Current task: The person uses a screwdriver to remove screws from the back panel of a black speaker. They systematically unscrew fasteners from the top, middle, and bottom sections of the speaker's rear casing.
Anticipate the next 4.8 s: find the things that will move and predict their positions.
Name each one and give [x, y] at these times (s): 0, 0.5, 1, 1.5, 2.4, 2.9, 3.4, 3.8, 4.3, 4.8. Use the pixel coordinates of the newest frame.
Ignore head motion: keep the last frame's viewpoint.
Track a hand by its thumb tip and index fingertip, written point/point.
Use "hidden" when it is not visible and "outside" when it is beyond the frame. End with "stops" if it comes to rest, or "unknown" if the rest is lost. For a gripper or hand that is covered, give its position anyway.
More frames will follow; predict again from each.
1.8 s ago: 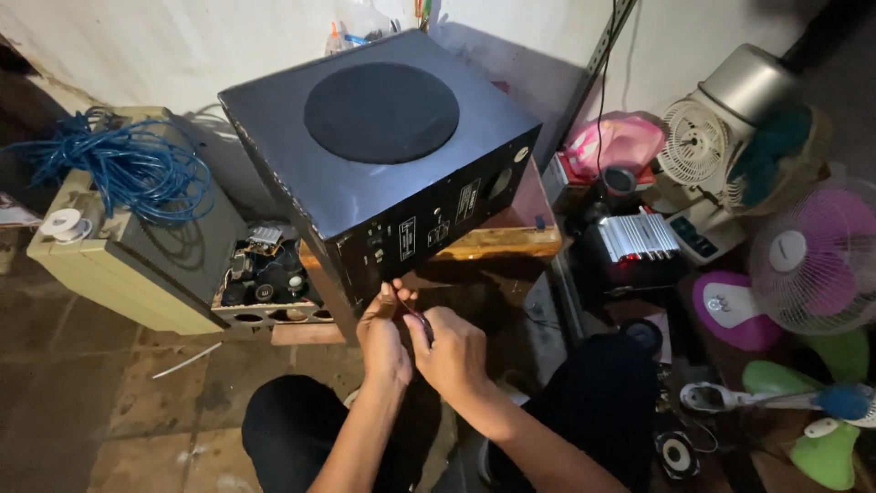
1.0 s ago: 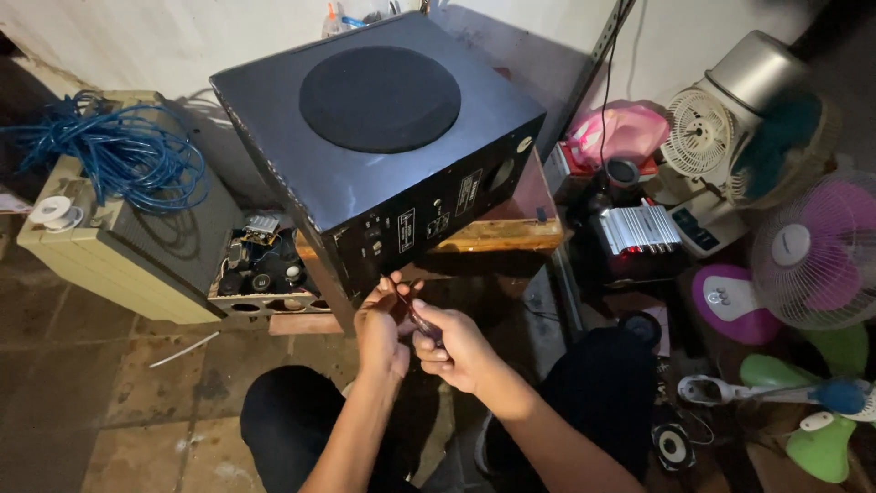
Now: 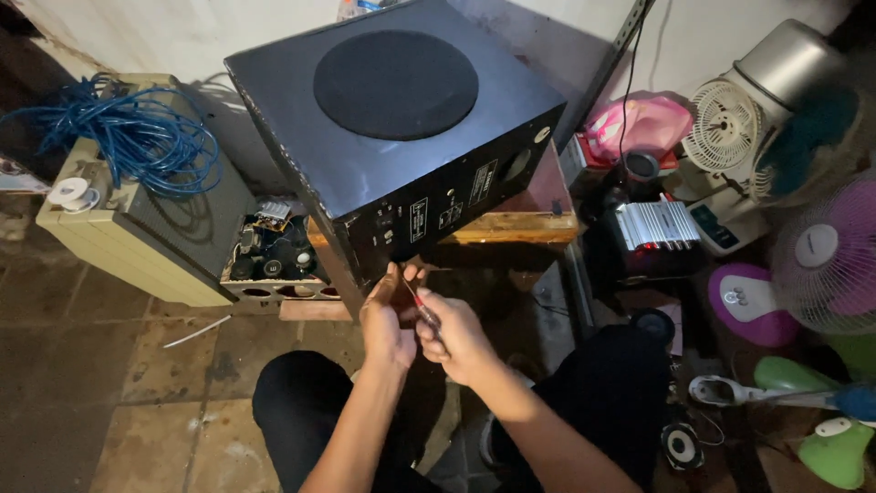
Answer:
red and black screwdriver: [420, 304] [423, 308] [416, 288] [415, 286] [425, 295] [417, 286] [416, 289] [415, 291] [424, 298] [426, 299]
right hand: [419, 290]/[421, 314] [419, 286]/[419, 311] [421, 289]/[416, 311] [420, 289]/[442, 320] [415, 303]/[434, 304] [423, 287]/[436, 327] [421, 294]/[438, 310] [418, 298]/[429, 308] [423, 306]/[434, 302] [421, 308]/[432, 302]

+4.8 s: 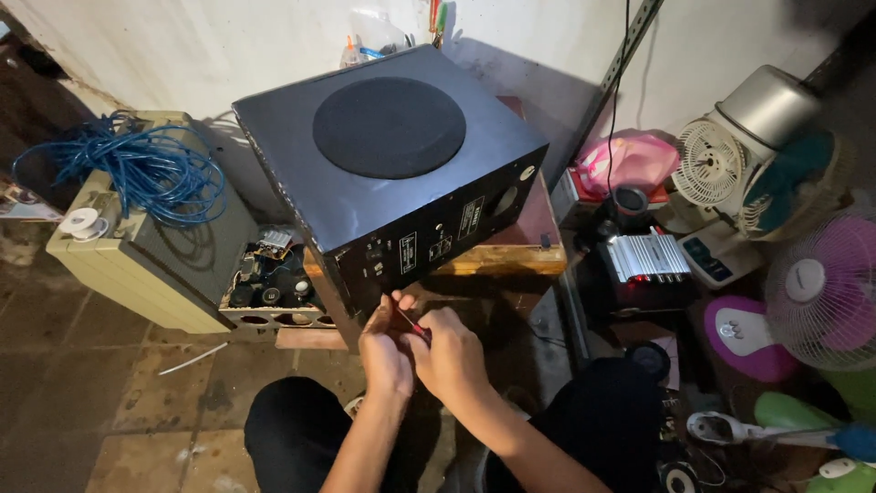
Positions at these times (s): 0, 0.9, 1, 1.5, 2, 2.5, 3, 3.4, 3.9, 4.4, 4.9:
red and black screwdriver: [418, 329] [414, 300] [413, 303] [475, 295] [543, 254] [538, 241] [408, 272] [407, 273] [401, 273] stops
left hand: [384, 302]/[395, 296] [387, 310]/[402, 297] [388, 311]/[401, 296] [395, 315]/[405, 305] [421, 324]/[425, 319] [382, 305]/[379, 298] [375, 235]/[347, 218] stops
right hand: [412, 338]/[423, 332] [389, 301]/[397, 315] [391, 301]/[391, 310] [460, 282]/[458, 287] [536, 250]/[536, 241] [530, 250]/[533, 218] [408, 282]/[398, 259] [408, 281]/[400, 257] [409, 285]/[397, 269] stops

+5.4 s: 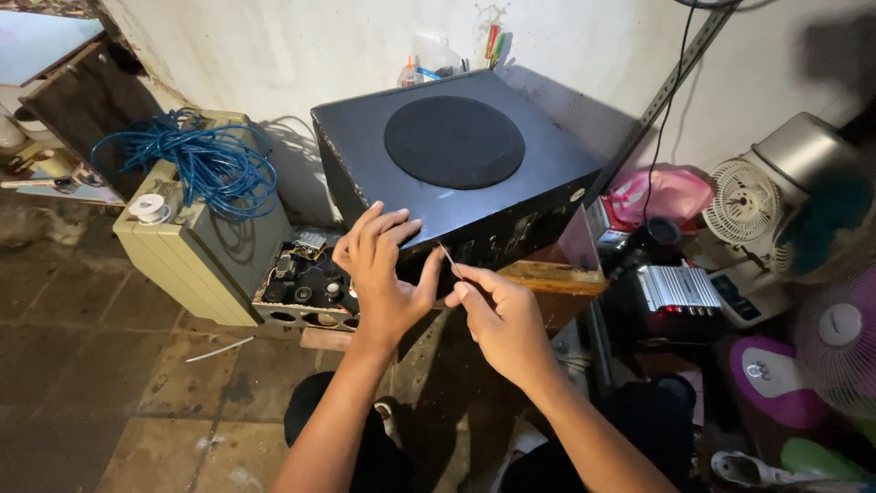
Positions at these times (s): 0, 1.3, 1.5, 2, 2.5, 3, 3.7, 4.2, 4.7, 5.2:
right hand: [469, 294]/[459, 274] [468, 268]/[457, 295] [472, 272]/[451, 273] [461, 282]/[466, 260] [460, 284]/[455, 260] [460, 283]/[453, 263] [463, 276]/[452, 261] [470, 267]/[459, 281] [466, 277]/[445, 276] [445, 294]/[447, 264]

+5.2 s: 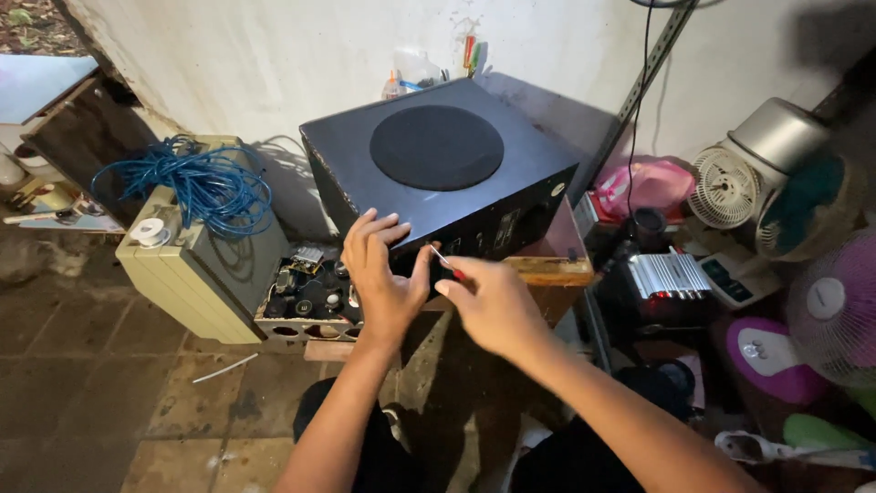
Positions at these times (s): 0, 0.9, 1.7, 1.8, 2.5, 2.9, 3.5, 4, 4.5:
red and black screwdriver: [458, 274] [458, 279] [444, 261] [449, 264] [453, 271] [449, 267] [462, 292] [455, 275] [460, 280]
left hand: [434, 242]/[409, 233] [431, 243]/[408, 232] [431, 244]/[409, 232] [433, 243]/[409, 232] [431, 244]/[408, 231] [432, 244]/[408, 232] [432, 244]/[437, 248] [434, 240]/[432, 247] [436, 243]/[438, 243]
right hand: [436, 289]/[437, 262] [454, 266]/[439, 275] [450, 285]/[447, 262] [450, 284]/[446, 260] [445, 277]/[441, 278] [449, 282]/[449, 271] [457, 275]/[449, 303] [453, 276]/[450, 300] [447, 285]/[461, 301]

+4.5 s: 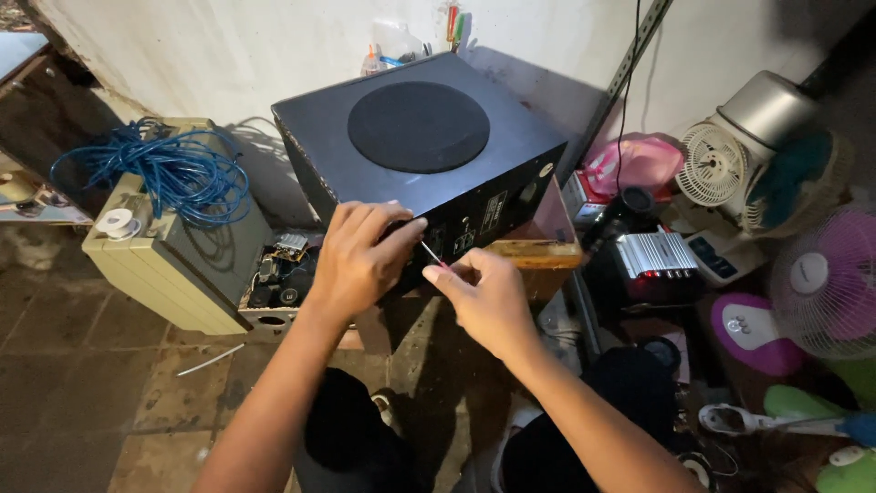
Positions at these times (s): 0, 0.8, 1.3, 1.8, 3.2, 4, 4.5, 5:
red and black screwdriver: [445, 267] [434, 252] [435, 255] [436, 255] [492, 260] [435, 240] [427, 243] [433, 237]
left hand: [418, 229]/[420, 228] [416, 224]/[417, 232] [419, 226]/[421, 230] [415, 227]/[417, 229] [426, 224]/[414, 235] [408, 239]/[388, 208] [406, 239]/[387, 214] [410, 236]/[388, 215]
right hand: [431, 272]/[446, 289] [435, 266]/[430, 253] [433, 271]/[434, 254] [437, 269]/[432, 256] [489, 264]/[487, 265] [410, 233]/[418, 237] [409, 236]/[417, 236] [416, 240]/[423, 252]

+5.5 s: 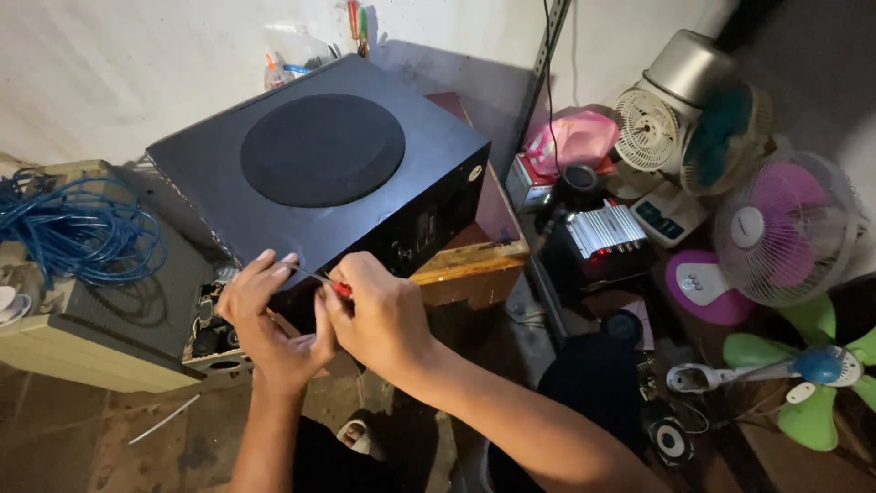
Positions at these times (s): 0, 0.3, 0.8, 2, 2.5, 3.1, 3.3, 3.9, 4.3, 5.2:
red and black screwdriver: [339, 288] [350, 280] [458, 277] [505, 240] [515, 243] [484, 262] [484, 262] [482, 259] [475, 256] [472, 253]
black speaker box: [328, 193] [329, 192] [331, 190] [352, 188] [348, 187] [361, 167] [345, 175] [330, 189] stops
left hand: [322, 281]/[287, 270] [325, 279]/[289, 271] [326, 283]/[300, 272] [328, 281]/[295, 269] [323, 279]/[276, 265] [393, 220]/[388, 191] [421, 217]/[426, 162] [460, 293]/[456, 288] [471, 250]/[469, 246] [468, 248]/[470, 253]
right hand: [328, 285]/[336, 283] [329, 284]/[346, 292] [429, 271]/[429, 272] [490, 248]/[499, 237] [509, 252]/[503, 238] [482, 267]/[478, 262] [480, 265]/[479, 259] [476, 262]/[477, 254] [476, 261]/[475, 252] [478, 258]/[478, 262]

